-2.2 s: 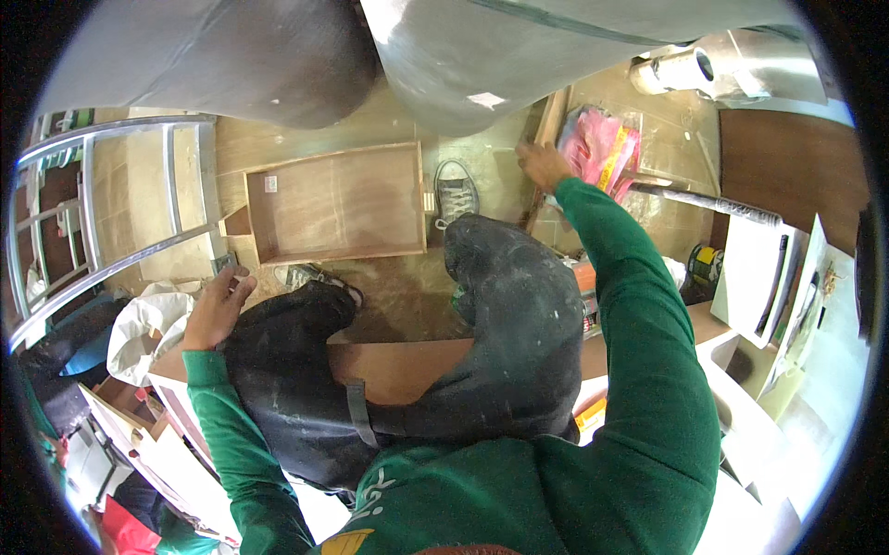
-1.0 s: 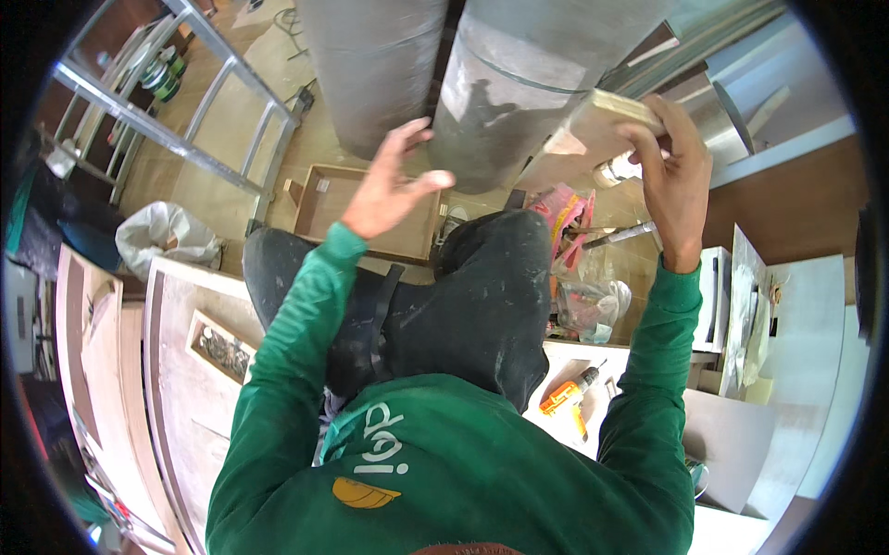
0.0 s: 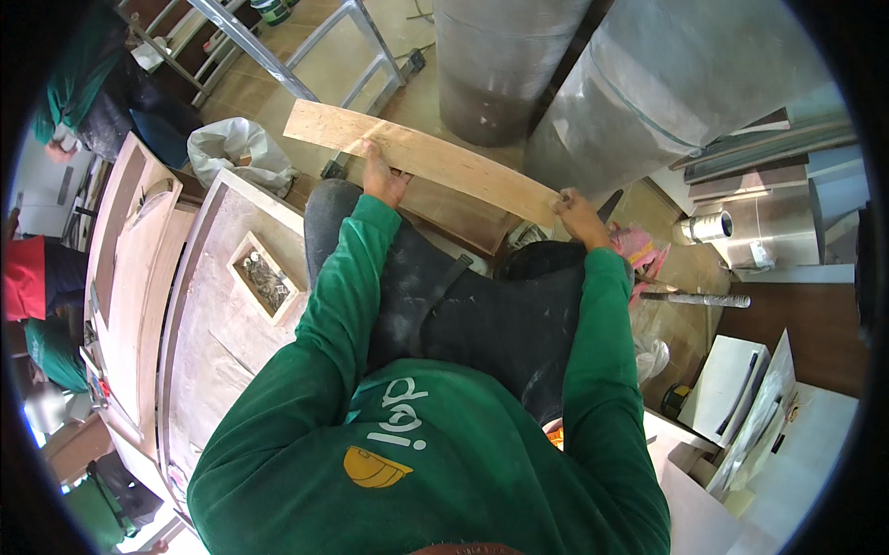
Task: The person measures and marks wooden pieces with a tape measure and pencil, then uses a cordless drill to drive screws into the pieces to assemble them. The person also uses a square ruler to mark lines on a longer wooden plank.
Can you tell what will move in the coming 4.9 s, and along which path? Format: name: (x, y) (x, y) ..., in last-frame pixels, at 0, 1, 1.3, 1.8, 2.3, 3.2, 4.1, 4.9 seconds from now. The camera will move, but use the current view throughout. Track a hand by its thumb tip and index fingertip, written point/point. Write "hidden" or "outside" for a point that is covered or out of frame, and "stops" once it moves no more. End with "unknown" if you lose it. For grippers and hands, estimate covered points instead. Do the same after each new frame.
long plywood plank: (428, 157) (461, 205) (459, 209) (462, 205) (456, 205) (462, 203) (439, 197) (448, 186)
left hand: (365, 140)/(382, 139) (413, 178)/(431, 195) (417, 186)/(436, 197) (418, 179)/(433, 188) (412, 182)/(431, 186) (422, 184)/(438, 189) (426, 203)/(420, 192) (423, 172)/(414, 174)
right hand: (554, 199)/(561, 195) (543, 259)/(550, 261) (541, 265)/(550, 267) (536, 255)/(538, 266) (533, 256)/(537, 265) (543, 266)/(548, 269) (529, 215)/(536, 215) (585, 460)/(592, 462)

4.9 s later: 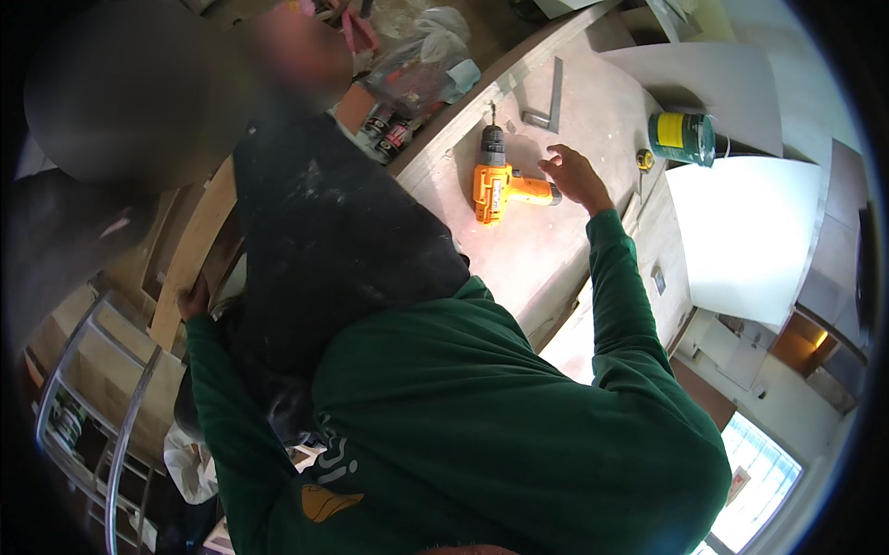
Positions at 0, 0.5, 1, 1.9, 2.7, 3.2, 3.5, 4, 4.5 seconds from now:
long plywood plank: (197, 243) (148, 278) (149, 377) (226, 300) (189, 301) (194, 253) (200, 257) (208, 222) (205, 230)
yellow pencil: hidden hidden hidden hidden hidden (402, 45) (179, 99) (260, 103) (259, 115)
left hand: (182, 277)/(187, 280) (121, 326)/(109, 326) (160, 401)/(144, 376) (168, 413)/(159, 387) (140, 387)/(136, 355) (184, 334)/(182, 313) (194, 311)/(198, 293) (193, 275)/(202, 251) (189, 284)/(197, 259)
right hand: (541, 162)/(549, 149) (419, 68)/(409, 37) (106, 379)/(76, 370) (507, 53)/(518, 25) (447, 230)/(451, 226) (440, 54)/(421, 40) (207, 97)/(192, 85) (256, 123)/(272, 105) (258, 135)/(269, 113)

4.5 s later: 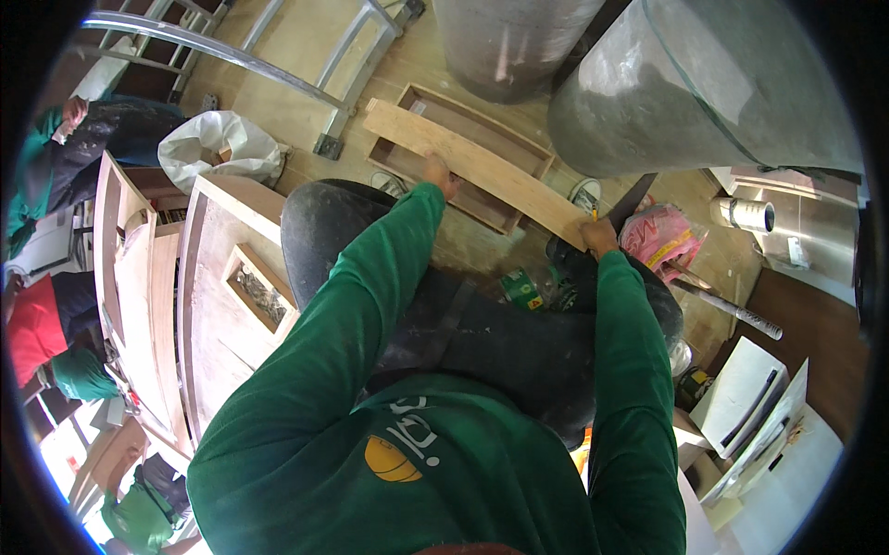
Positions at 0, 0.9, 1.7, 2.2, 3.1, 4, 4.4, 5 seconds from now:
long plywood plank: (483, 168) (476, 168) (465, 209) (465, 209) (469, 201) stops
yellow pencil: (594, 216) (585, 216) (566, 250) (574, 250) (569, 252) (571, 254) (588, 209) (544, 178)
left hand: (425, 150)/(447, 155) (501, 177)/(503, 182) (475, 206)/(480, 212) (478, 213)/(483, 216) (482, 219)/(473, 186) (461, 222)/(486, 184) stops
right hand: (579, 221)/(594, 223) (581, 225)/(589, 225) (563, 259)/(569, 261) (556, 254)/(563, 255) (551, 252)/(558, 249) (553, 251)/(556, 253) (585, 196)/(575, 208) (539, 175)/(544, 185)

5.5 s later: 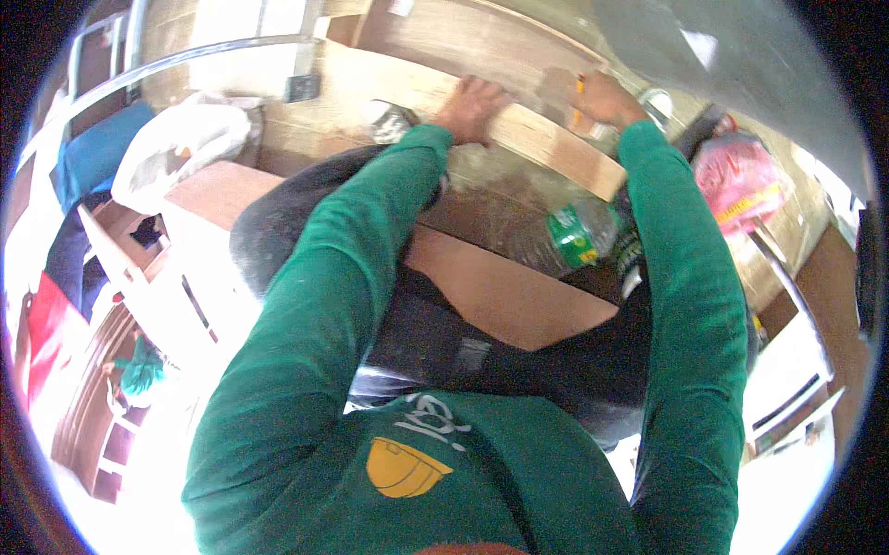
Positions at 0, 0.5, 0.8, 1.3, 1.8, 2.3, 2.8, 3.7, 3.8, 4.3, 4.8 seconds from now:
long plywood plank: (479, 108) (485, 112) (486, 115) (485, 114) (481, 115) (484, 116) (486, 117) (486, 113) (487, 115) (486, 107) (480, 359)
yellow pencil: (578, 103) (576, 106) (572, 106) (574, 105) (568, 108) (567, 110) (567, 109) (578, 93) (591, 85) (769, 227) (775, 406)
left hand: (488, 147)/(514, 99) (491, 148)/(516, 98) (490, 146)/(517, 97) (487, 145)/(513, 97) (484, 146)/(513, 96) (482, 147)/(511, 96) (485, 146)/(514, 95) (487, 145)/(513, 96) (493, 141)/(513, 96) (474, 122)/(495, 99) (452, 311)/(536, 320)
right hand: (572, 96)/(584, 89) (574, 108)/(584, 100) (572, 110)/(579, 98) (565, 102)/(579, 93) (570, 101)/(570, 100) (563, 100)/(571, 96) (564, 100)/(571, 96) (572, 85)/(581, 86) (589, 80)/(593, 80) (764, 226)/(752, 194) (771, 413)/(785, 380)

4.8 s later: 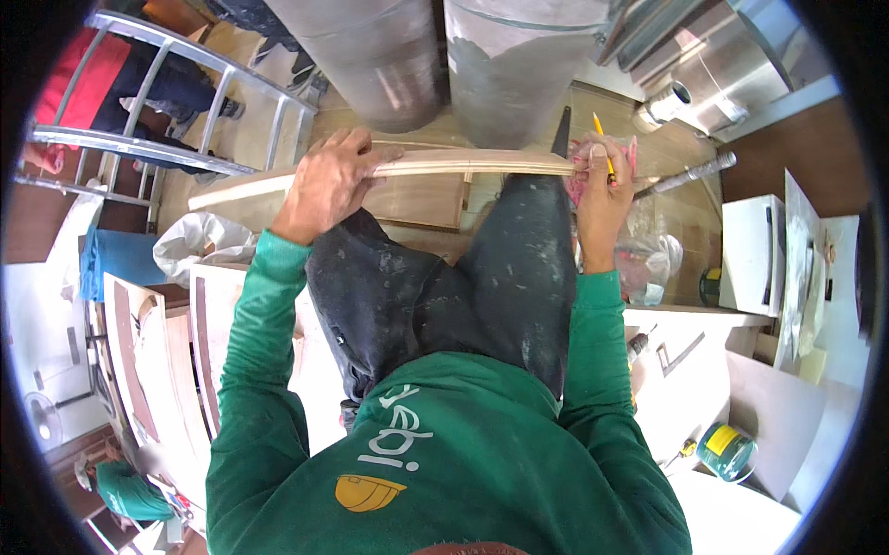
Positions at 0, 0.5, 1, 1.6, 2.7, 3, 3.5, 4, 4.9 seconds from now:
long plywood plank: (382, 164) (418, 203) (386, 214) (381, 209) (445, 208) (404, 200) (386, 212) (361, 223) (396, 207)
yellow pencil: (604, 146) (597, 168) (552, 142) (526, 138) hidden hidden hidden (641, 264) (494, 247)
metal try square: (675, 355) (675, 355) (675, 355) (675, 355) (675, 355) (677, 350) (699, 378) (620, 245) (454, 204)
left hand: (376, 179)/(398, 151) (398, 233)/(421, 194) (408, 233)/(425, 188) (397, 221)/(415, 172) (429, 252)/(424, 174) (419, 243)/(415, 167) (437, 244)/(426, 161) (435, 244)/(414, 157) (438, 278)/(452, 200)
right hand: (597, 144)/(588, 133) (589, 170)/(583, 160) (537, 156)/(540, 143) (513, 157)/(517, 145) (701, 379)/(703, 375) (668, 345)/(667, 369) (693, 392)/(704, 374) (625, 253)/(622, 259) (460, 243)/(456, 248)

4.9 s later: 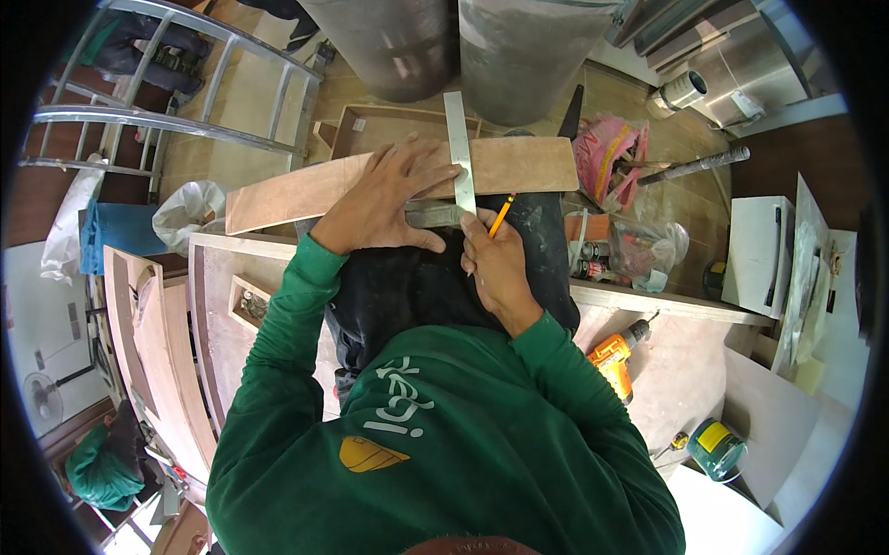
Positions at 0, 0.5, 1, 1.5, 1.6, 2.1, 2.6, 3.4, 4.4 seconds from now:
long plywood plank: (400, 173) (400, 168) (404, 168) (404, 168) (403, 168) (405, 164) (404, 163) (368, 177) (368, 178)
yellow pencil: (499, 219) (500, 207) (502, 206) (535, 213) (555, 230) (583, 216) (539, 159) (501, 159) (513, 121)
metal try square: (460, 173) (463, 163) (463, 163) (463, 165) (461, 165) (461, 165) (462, 164) (459, 163) (436, 166)
left hand: (440, 248)/(458, 168) (448, 224)/(461, 171) (448, 222)/(462, 171) (448, 219)/(461, 172) (447, 220)/(460, 176) (444, 221)/(462, 184) (445, 221)/(463, 186) (454, 216)/(465, 179) (460, 221)/(472, 180)
right hand: (464, 214)/(460, 219) (467, 199)/(463, 200) (466, 198)/(462, 197) (510, 204)/(488, 210) (552, 201)/(521, 205) (589, 184)/(558, 190) (521, 148)/(515, 149) (484, 151)/(487, 147) (486, 133)/(499, 100)

